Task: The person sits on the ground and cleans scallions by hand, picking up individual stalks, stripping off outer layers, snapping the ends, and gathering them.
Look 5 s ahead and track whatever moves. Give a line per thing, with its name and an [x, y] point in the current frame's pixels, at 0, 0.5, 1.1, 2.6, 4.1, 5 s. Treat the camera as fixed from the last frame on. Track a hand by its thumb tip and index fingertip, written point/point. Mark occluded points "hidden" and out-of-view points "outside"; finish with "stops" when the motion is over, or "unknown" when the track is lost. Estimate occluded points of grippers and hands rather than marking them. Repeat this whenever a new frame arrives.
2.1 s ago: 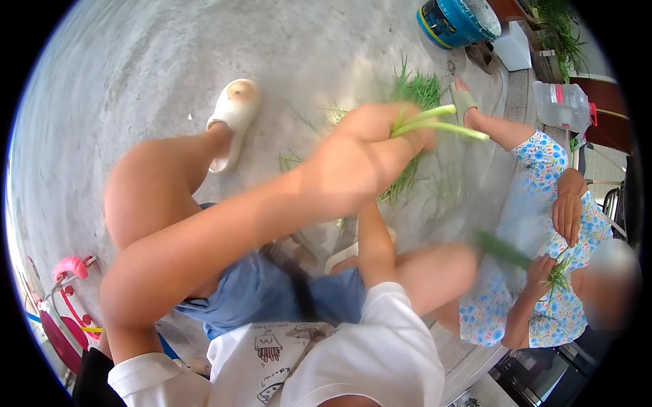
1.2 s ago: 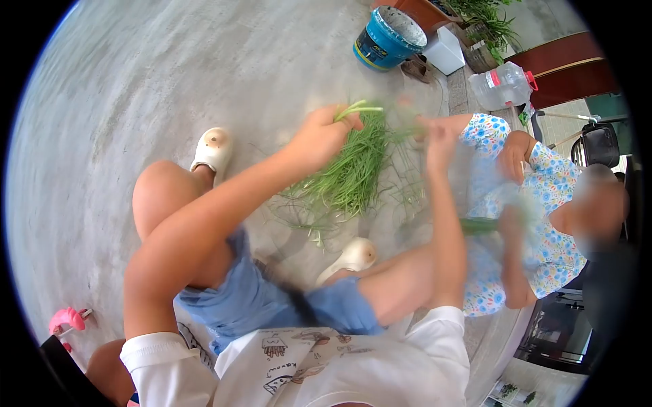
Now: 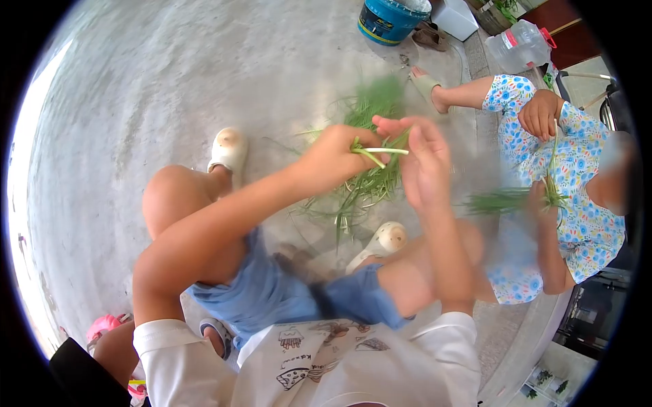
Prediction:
small bunch of scallions: [361, 151] [344, 148] [341, 166] [355, 198] [372, 174] [388, 192]
scallion stalk with long leaves: [397, 138] [385, 149] [397, 155] [387, 188] [423, 181] [419, 195]
left hand: [383, 162]/[380, 160] [374, 145]/[374, 145] [356, 174]/[361, 168] [367, 205]/[379, 167] [382, 205]/[397, 136] [376, 239]/[387, 162]
right hand: [416, 130]/[401, 122] [386, 137]/[376, 131] [371, 162]/[368, 154] [364, 197]/[361, 189] [383, 180]/[387, 169] [381, 184]/[390, 181]

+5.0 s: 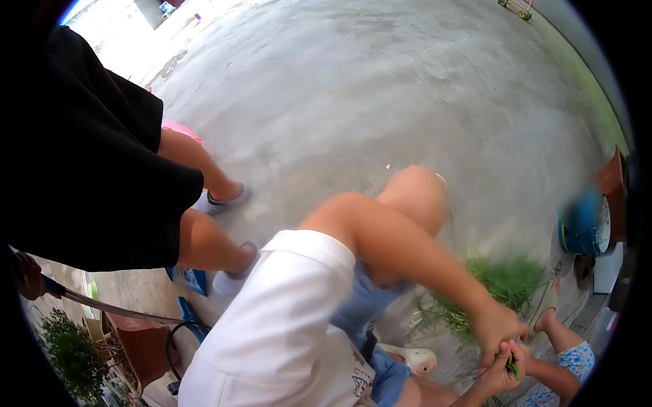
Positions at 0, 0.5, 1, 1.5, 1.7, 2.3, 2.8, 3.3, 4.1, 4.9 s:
small bunch of scallions: [506, 351] [512, 345] [511, 340] [517, 334] [507, 330] [504, 331] [532, 322] [535, 319] [505, 329] [484, 343]
scallion stalk with long leaves: [512, 368] [523, 359] [517, 353] [532, 344] [524, 342] [522, 359] [518, 361] [520, 348] [529, 369] [511, 358]
left hand: [478, 367]/[519, 336] [481, 370]/[517, 338] [491, 362]/[520, 321] [516, 353]/[527, 301] [496, 353]/[535, 301] [503, 354]/[495, 350] [531, 350]/[527, 349] [534, 342]/[531, 340] [508, 338]/[506, 333] [480, 362]/[486, 350]
right hand: [506, 343]/[509, 346] [513, 328]/[517, 328] [512, 320]/[516, 318] [513, 321]/[517, 316] [510, 319]/[516, 319] [512, 336]/[519, 335] [545, 355]/[536, 330] [529, 342]/[524, 332] [543, 371]/[541, 366] [522, 363]/[526, 355]

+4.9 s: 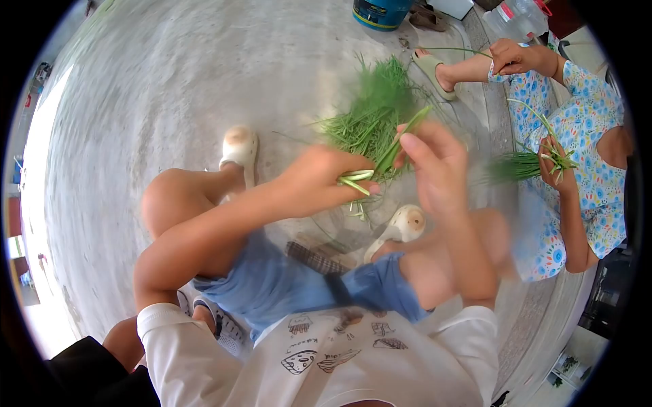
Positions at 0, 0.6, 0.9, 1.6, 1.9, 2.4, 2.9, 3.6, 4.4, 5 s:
small bunch of scallions: [348, 179] [348, 158] [341, 144] [322, 138] [326, 147] [329, 150] [326, 153] [323, 148] [327, 158] [356, 150]
scallion stalk with long leaves: [392, 151] [383, 146] [390, 142] [390, 138] [368, 149] [361, 148] [357, 167] [365, 155] [400, 145] [469, 133]
left hand: [370, 194]/[366, 177] [374, 172]/[368, 156] [368, 152]/[368, 156] [348, 141]/[351, 150] [356, 150]/[356, 153] [353, 153]/[345, 161] [357, 165]/[353, 180] [356, 153]/[362, 164] [353, 167]/[354, 175] [388, 163]/[388, 164]
right hand: [407, 138]/[401, 128] [391, 144]/[388, 134] [396, 138]/[388, 130] [399, 142]/[386, 117] [379, 148]/[368, 139] [376, 142]/[374, 132] [373, 157]/[369, 137] [386, 149]/[385, 153] [468, 116]/[459, 118] [526, 120]/[513, 117]

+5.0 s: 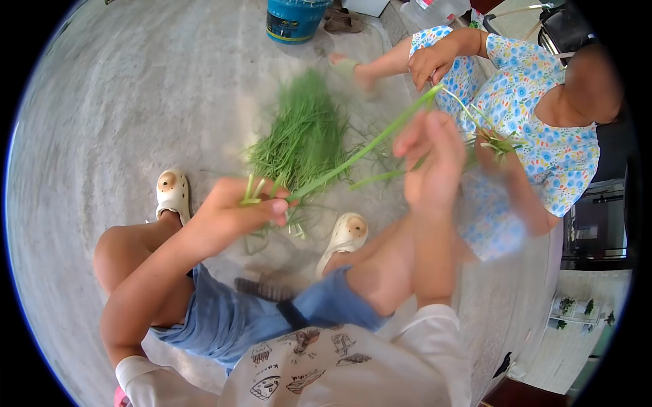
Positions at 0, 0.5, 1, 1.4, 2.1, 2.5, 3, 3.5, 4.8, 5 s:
small bunch of scallions: [250, 198] [248, 206] [253, 206] [262, 205] [228, 207] [201, 178] [194, 140] [121, 128] [203, 141] [197, 146]
scallion stalk with long leaves: [365, 152] [365, 162] [374, 163] [384, 160] hidden hidden hidden hidden hidden hidden
left hand: [282, 204]/[287, 202] [276, 215]/[281, 211] [285, 217]/[289, 210] [292, 217]/[296, 210] [257, 213]/[265, 209] [224, 179]/[233, 179] [200, 131]/[219, 140] [115, 104]/[154, 101] [229, 132]/[249, 134] [224, 136]/[245, 140]
right hand: [434, 118]/[418, 118] [428, 123]/[414, 121] [417, 120]/[402, 114] [414, 118]/[396, 111] [314, 218]/[292, 198] [301, 163]/[302, 152] [285, 179]/[291, 175] [289, 168]/[295, 171] [325, 114]/[330, 100] [315, 157]/[325, 135]

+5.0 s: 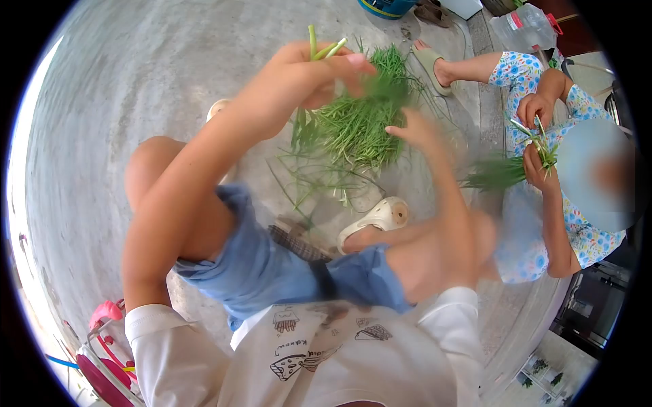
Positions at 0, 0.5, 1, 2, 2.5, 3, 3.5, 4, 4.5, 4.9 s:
small bunch of scallions: [317, 59] [321, 16] [350, 58] [293, 46] [288, 70] [321, 69] [347, 66] [315, 101] [334, 103] [232, 21]
scallion stalk with pale stem: hidden hidden hidden [459, 53] [450, 37] [394, 44] [396, 60] [364, 95] [383, 97] [364, 98]
left hand: [360, 59]/[370, 74] [361, 14]/[365, 33] [374, 61]/[370, 77] [324, 36]/[329, 58] [329, 78]/[325, 62] [369, 81]/[370, 70] [395, 74]/[391, 79] [350, 105]/[347, 112] [370, 112]/[368, 116] [277, 19]/[280, 25]
right hand: [390, 129]/[404, 111] [345, 138]/[353, 144] [339, 138]/[346, 144] [493, 37]/[495, 44] outside/[501, 1] outside/[432, 6] [400, 71]/[400, 73] [492, 95]/[488, 92] [358, 128]/[351, 116] [371, 116]/[359, 134]

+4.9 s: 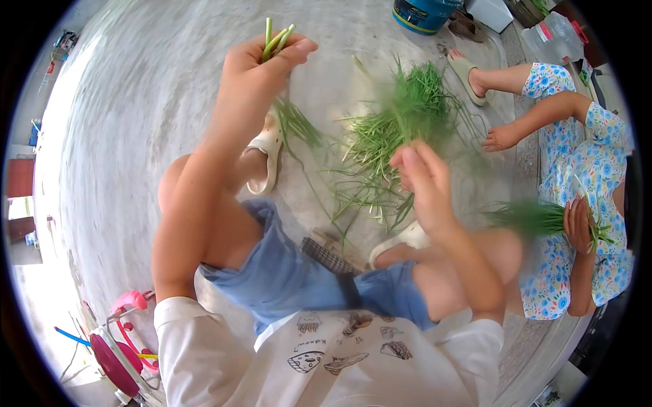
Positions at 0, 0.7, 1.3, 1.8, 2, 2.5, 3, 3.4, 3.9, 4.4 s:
small bunch of scallions: [270, 53] [362, 133] [259, 52] [225, 46] [275, 76] [363, 122] [363, 127] [360, 125] [360, 121] [339, 87]
scallion stalk with pale stem: [399, 132] [388, 116] [394, 140] [433, 154] [438, 160] [415, 145] [414, 144] [410, 150] [404, 133] [405, 132]
left hand: [314, 53]/[317, 57] [374, 139]/[376, 130] [285, 46]/[278, 45] [246, 43]/[244, 38] [309, 86]/[319, 79] [393, 142]/[393, 138] [391, 145]/[387, 143] [383, 142]/[381, 138] [383, 136]/[379, 137] [363, 99]/[365, 101]
right hand: [405, 151]/[394, 167] [402, 152]/[380, 172] [414, 164]/[394, 187] [445, 177]/[414, 201] [451, 182]/[415, 209] [431, 170]/[398, 201] unknown

